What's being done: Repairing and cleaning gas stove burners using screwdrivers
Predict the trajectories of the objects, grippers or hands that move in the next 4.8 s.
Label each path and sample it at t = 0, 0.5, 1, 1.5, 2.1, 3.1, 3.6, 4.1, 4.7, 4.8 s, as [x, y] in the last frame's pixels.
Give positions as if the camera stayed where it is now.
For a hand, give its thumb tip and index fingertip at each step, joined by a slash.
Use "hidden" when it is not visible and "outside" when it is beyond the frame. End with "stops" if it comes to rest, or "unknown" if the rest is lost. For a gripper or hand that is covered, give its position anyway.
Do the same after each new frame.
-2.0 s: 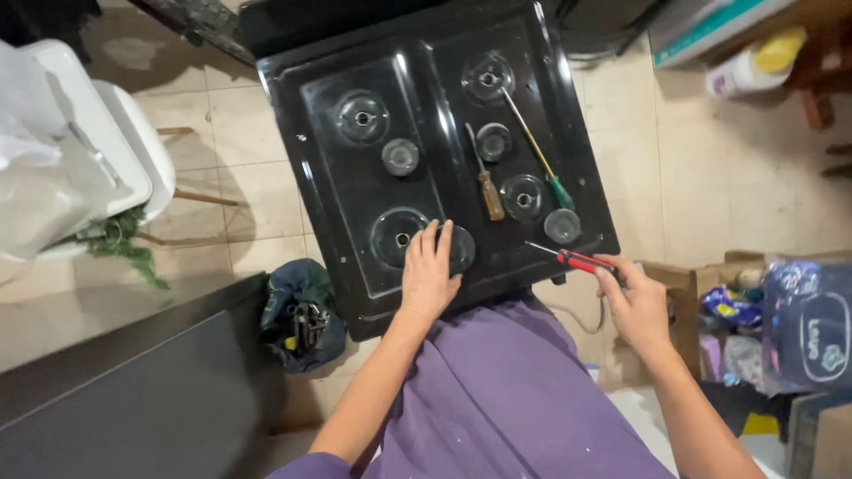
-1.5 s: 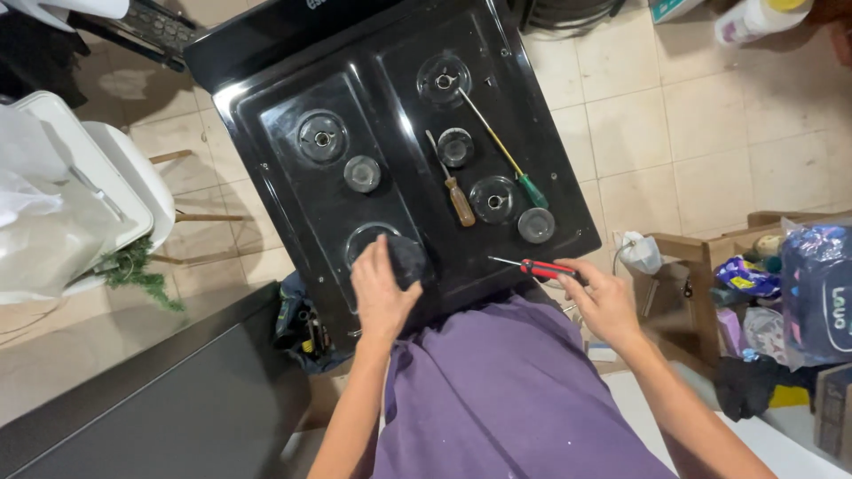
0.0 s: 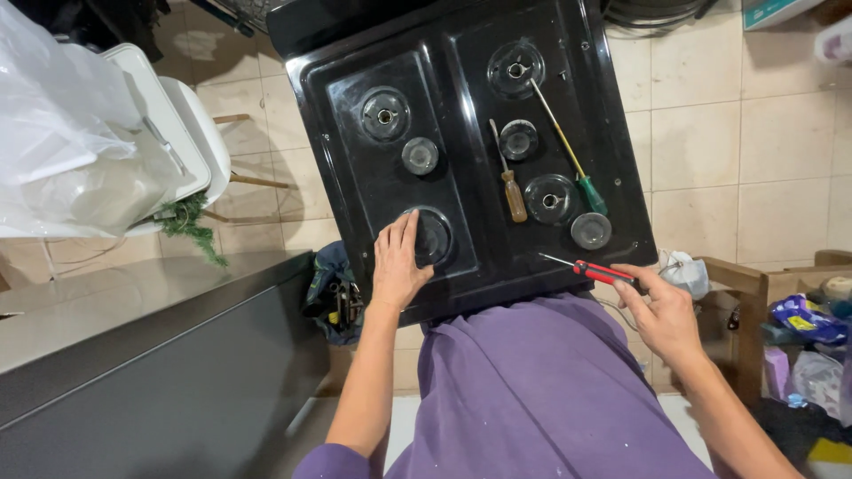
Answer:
red-handled screwdriver: [591, 270] [593, 271] [588, 269] [601, 275] [639, 279] [683, 264] stops
medium black burner cap: [518, 138] [518, 138] [518, 138] [518, 138] [518, 138] [528, 60] [528, 64] [520, 66] stops
left hand: [428, 270]/[414, 213] [425, 269]/[415, 210] [439, 262]/[411, 216] [529, 247]/[524, 197] [527, 187]/[520, 144] [511, 84]/[539, 40] [504, 75]/[545, 51] [509, 90]/[522, 46] [525, 93]/[519, 25] [516, 95]/[513, 51]
right hand: [618, 284]/[615, 272] [619, 285]/[615, 273] [615, 285]/[612, 269] [627, 294]/[625, 277] [665, 297]/[665, 280] [712, 282]/[707, 271] [711, 283]/[707, 270] [704, 283]/[700, 272] stops

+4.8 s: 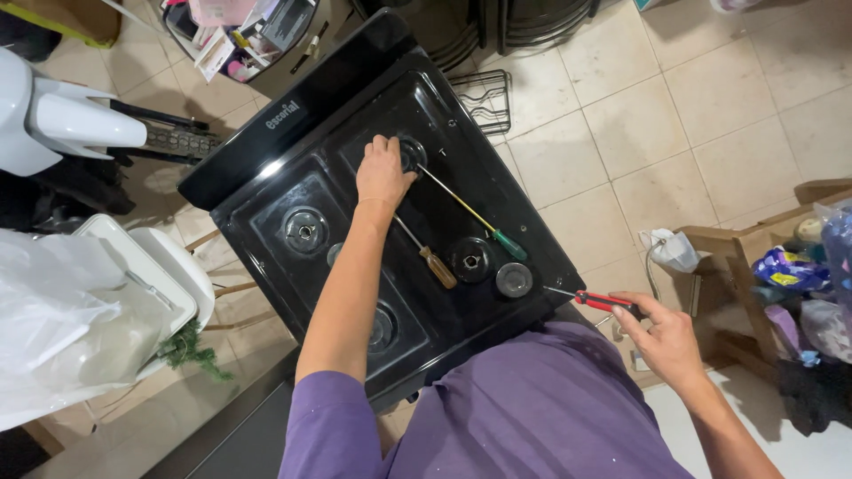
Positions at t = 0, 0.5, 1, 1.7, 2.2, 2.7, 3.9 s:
red-handled screwdriver: [591, 298] [639, 308] [548, 244] [530, 245] [551, 243] [604, 263] [623, 280]
long green-handled screwdriver: [473, 213] [473, 213] [472, 212] [491, 219] stops
left hand: [413, 178]/[395, 146] [408, 177]/[394, 139] [410, 178]/[396, 142] [397, 181]/[410, 142] [409, 176]/[400, 143] [401, 184]/[416, 139] [416, 182]/[397, 138]
right hand: [617, 313]/[612, 301] [677, 266]/[650, 281] [500, 242]/[511, 235] [517, 251]/[527, 244] [533, 248]/[541, 241] [581, 262]/[586, 256] [599, 280]/[603, 274]

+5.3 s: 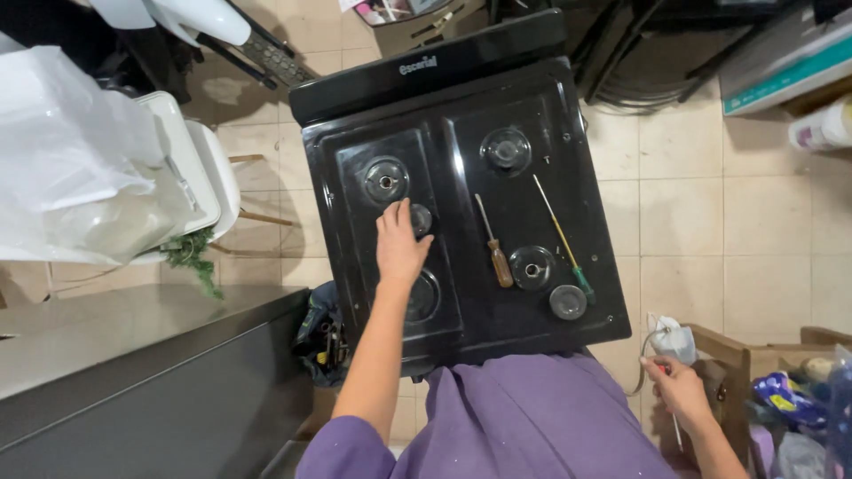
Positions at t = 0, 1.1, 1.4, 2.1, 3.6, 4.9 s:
red-handled screwdriver: [670, 399] [677, 429] [679, 431] [675, 429] stops
small dark grey burner cap: [417, 220] [390, 179] stops
left hand: [430, 238]/[405, 200] [389, 199]/[395, 162] [387, 194]/[390, 161] [379, 199]/[390, 162] [406, 192]/[373, 152] [390, 211]/[400, 152]
right hand: [643, 360]/[645, 366] [651, 382]/[654, 392] [655, 387]/[655, 397] [652, 390]/[651, 398] [649, 384]/[648, 394] [647, 383]/[646, 397]

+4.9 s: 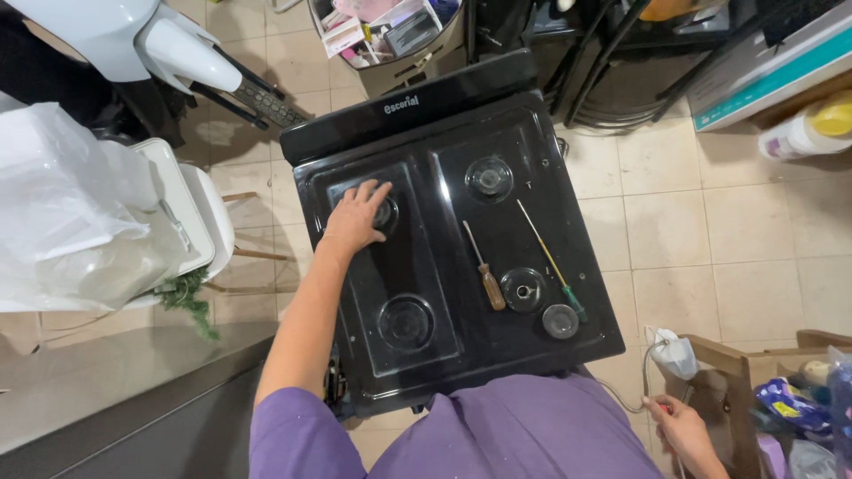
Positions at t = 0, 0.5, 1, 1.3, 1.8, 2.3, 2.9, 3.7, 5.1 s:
small dark grey burner cap: [378, 210] [377, 209] [377, 212] [377, 212] [375, 211] [362, 204] [347, 200] [375, 209] [374, 212]
left hand: [380, 242]/[387, 185] [381, 226]/[369, 190] [369, 236]/[374, 200] [360, 231]/[380, 200] [367, 233]/[380, 195] [373, 220]/[376, 187] [357, 214]/[357, 189] [374, 233]/[375, 195] [374, 229]/[375, 194]

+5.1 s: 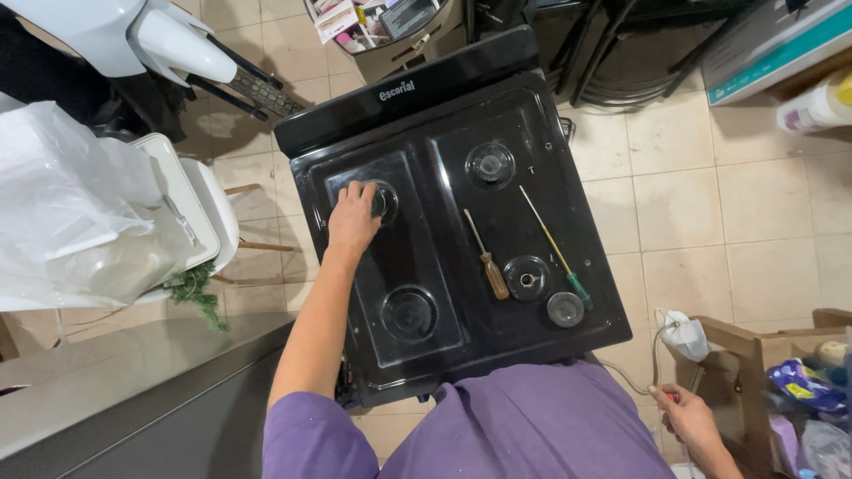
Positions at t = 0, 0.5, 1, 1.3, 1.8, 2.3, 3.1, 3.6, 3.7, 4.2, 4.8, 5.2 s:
small dark grey burner cap: [374, 202] [377, 203] [345, 202] [381, 261] [384, 266] stops
left hand: [375, 220]/[374, 184] [364, 219]/[383, 189] [367, 214]/[350, 175] [397, 279]/[376, 245] [387, 218]/[361, 196] [383, 228]/[358, 179] [384, 218]/[369, 192] [384, 218]/[371, 193] [385, 219]/[370, 195] [392, 270]/[366, 244] [389, 273]/[378, 250] [392, 283]/[378, 252]

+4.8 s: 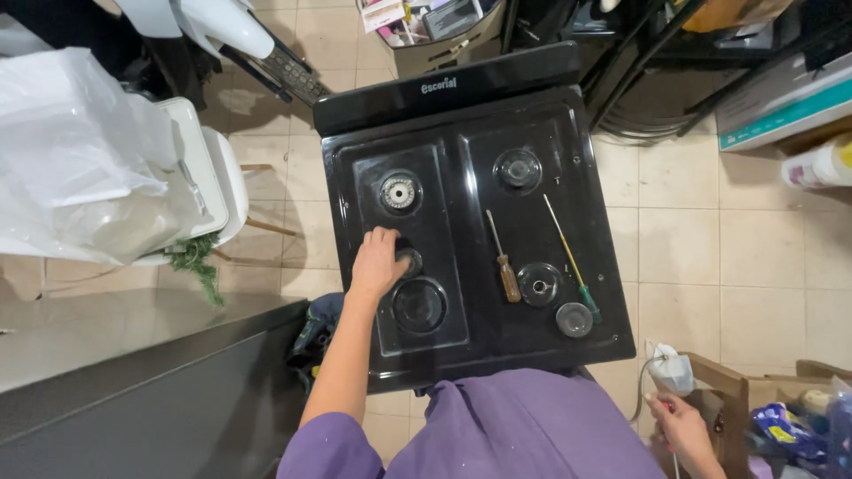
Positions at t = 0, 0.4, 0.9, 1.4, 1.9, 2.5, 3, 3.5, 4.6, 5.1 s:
red-handled screwdriver: [671, 436] [669, 444] [672, 445] [674, 448] [673, 448] [633, 348] [594, 328] [604, 346] [623, 360] hidden
small dark grey burner cap: [406, 261] [401, 260] [396, 193] stops
medium grey burner cap: [574, 319] [574, 319] [574, 319] [574, 319] [574, 319] [574, 319] [574, 319] [536, 283] [538, 288] [544, 280]
left hand: [406, 264]/[397, 240] [406, 274]/[396, 241] [381, 196]/[376, 193] [412, 211]/[390, 168] [405, 213]/[398, 175] [542, 329]/[549, 288] [558, 334]/[586, 298] [534, 304]/[549, 266] [535, 312]/[557, 269] [545, 305]/[555, 261]
right hand: [648, 398]/[645, 404] [644, 413]/[646, 419] [650, 412]/[651, 420] [648, 408]/[648, 419] [647, 408]/[647, 420] [609, 344]/[613, 336] [580, 327]/[586, 305] [588, 345]/[588, 325] [599, 358]/[597, 335] unknown

